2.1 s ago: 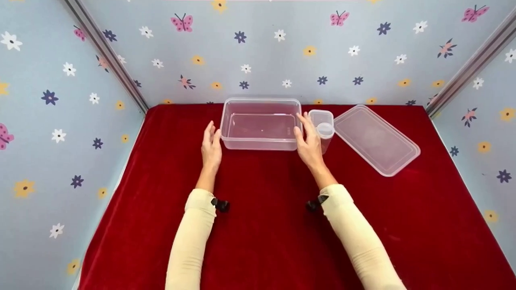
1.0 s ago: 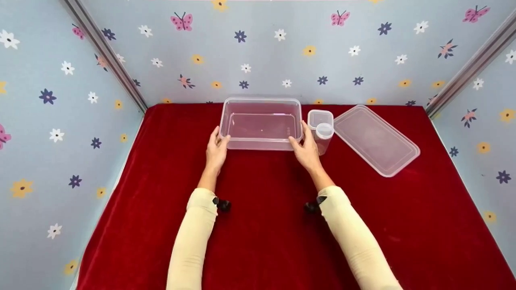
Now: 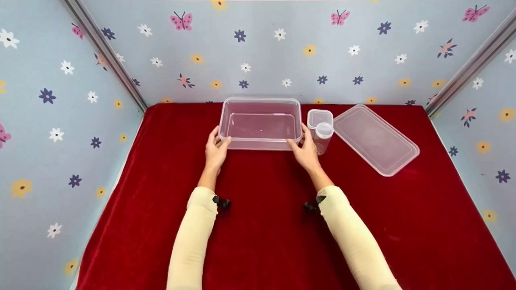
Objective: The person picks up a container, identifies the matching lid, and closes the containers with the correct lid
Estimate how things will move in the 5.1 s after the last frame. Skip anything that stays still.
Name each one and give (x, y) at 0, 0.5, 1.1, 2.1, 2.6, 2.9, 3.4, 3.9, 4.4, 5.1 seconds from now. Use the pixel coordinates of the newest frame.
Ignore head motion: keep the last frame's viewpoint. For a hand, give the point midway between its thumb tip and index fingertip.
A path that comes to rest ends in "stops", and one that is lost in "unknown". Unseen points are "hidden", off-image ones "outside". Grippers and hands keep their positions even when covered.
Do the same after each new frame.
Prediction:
large clear rectangular plastic container: (260, 123) (258, 129) (256, 136) (254, 144) stops
left hand: (218, 129) (216, 135) (213, 143) (211, 153) (210, 152) (208, 150) (204, 151) (201, 150) (195, 149) (190, 150)
right hand: (289, 128) (287, 133) (286, 141) (285, 151) (286, 150) (289, 147) (294, 150) (304, 156) (317, 154) (337, 147)

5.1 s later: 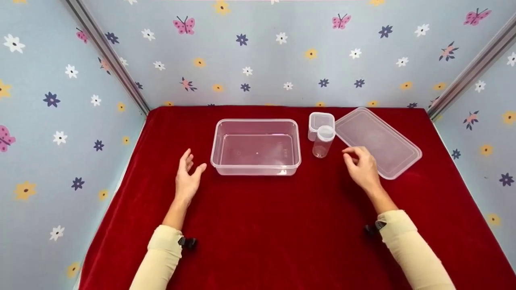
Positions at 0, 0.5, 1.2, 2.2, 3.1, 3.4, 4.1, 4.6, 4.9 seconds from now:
left hand: (192, 153) (195, 147) (200, 144) (209, 143) stops
right hand: (338, 150) (358, 140) (379, 133) (399, 136) (402, 146) (402, 147) (408, 150) stops

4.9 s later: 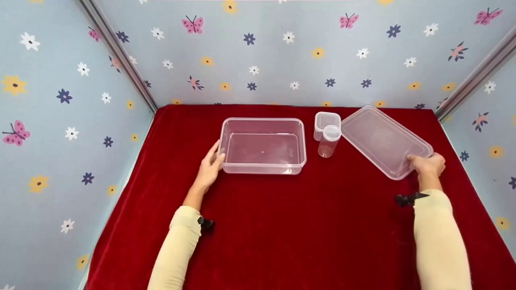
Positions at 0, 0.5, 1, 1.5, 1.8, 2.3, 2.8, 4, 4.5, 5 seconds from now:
large clear rectangular plastic lid: (386, 142) (386, 142) (387, 142) (387, 142) (387, 141) (389, 139) (396, 132) (404, 111) (399, 105) (385, 100)
right hand: (412, 153) (411, 151) (418, 149) (415, 150) (416, 150) (420, 144) (428, 136) (442, 115) (439, 108) (427, 100)

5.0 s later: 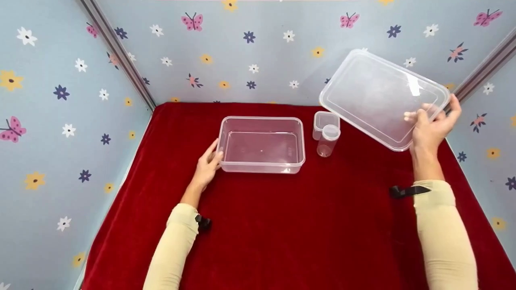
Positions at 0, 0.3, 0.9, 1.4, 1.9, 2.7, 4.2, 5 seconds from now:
large clear rectangular plastic lid: (385, 100) (375, 100) (355, 102) (339, 106) (324, 111) (316, 117) (306, 125) (299, 128)
left hand: (216, 141) (215, 142) (215, 141) (214, 143) (214, 143) (215, 137) (241, 121) (248, 129)
right hand: (426, 100) (418, 97) (399, 96) (383, 96) (369, 97) (360, 100) (348, 105) (342, 106)

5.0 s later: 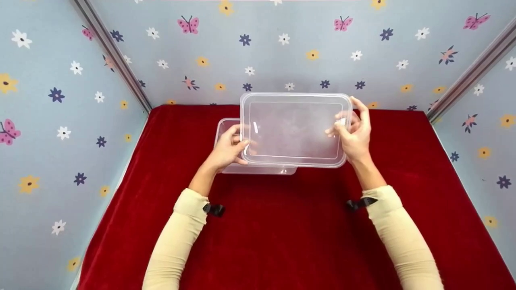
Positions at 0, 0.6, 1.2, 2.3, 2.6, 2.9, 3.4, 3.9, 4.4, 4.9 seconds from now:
large clear rectangular plastic lid: (295, 130) (289, 129) (281, 125) (289, 128) (291, 122) (286, 127) (283, 130) (276, 127) (285, 135) (286, 138)
left hand: (245, 131) (239, 133) (232, 133) (231, 133) (228, 127) (234, 130) (236, 132) (230, 132) (233, 137) (235, 136)
right hand: (337, 107) (333, 106) (324, 116) (324, 132) (327, 129) (323, 130) (318, 130) (321, 125) (311, 131) (311, 136)

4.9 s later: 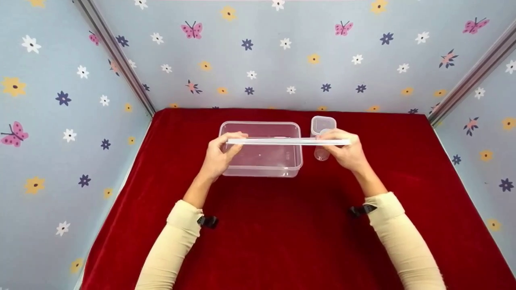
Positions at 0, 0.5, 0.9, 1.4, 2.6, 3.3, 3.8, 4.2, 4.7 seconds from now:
large clear rectangular plastic lid: (288, 141) (293, 137) (290, 141) (288, 144) (277, 145) (273, 146) (268, 145) (263, 137) (258, 132)
left hand: (238, 138) (222, 125) (226, 124) (233, 133) (223, 136) (218, 134) (214, 132) (210, 124) (206, 117)
right hand: (313, 139) (318, 135) (317, 137) (315, 138) (329, 121) (318, 127) (313, 127) (308, 121) (300, 118)

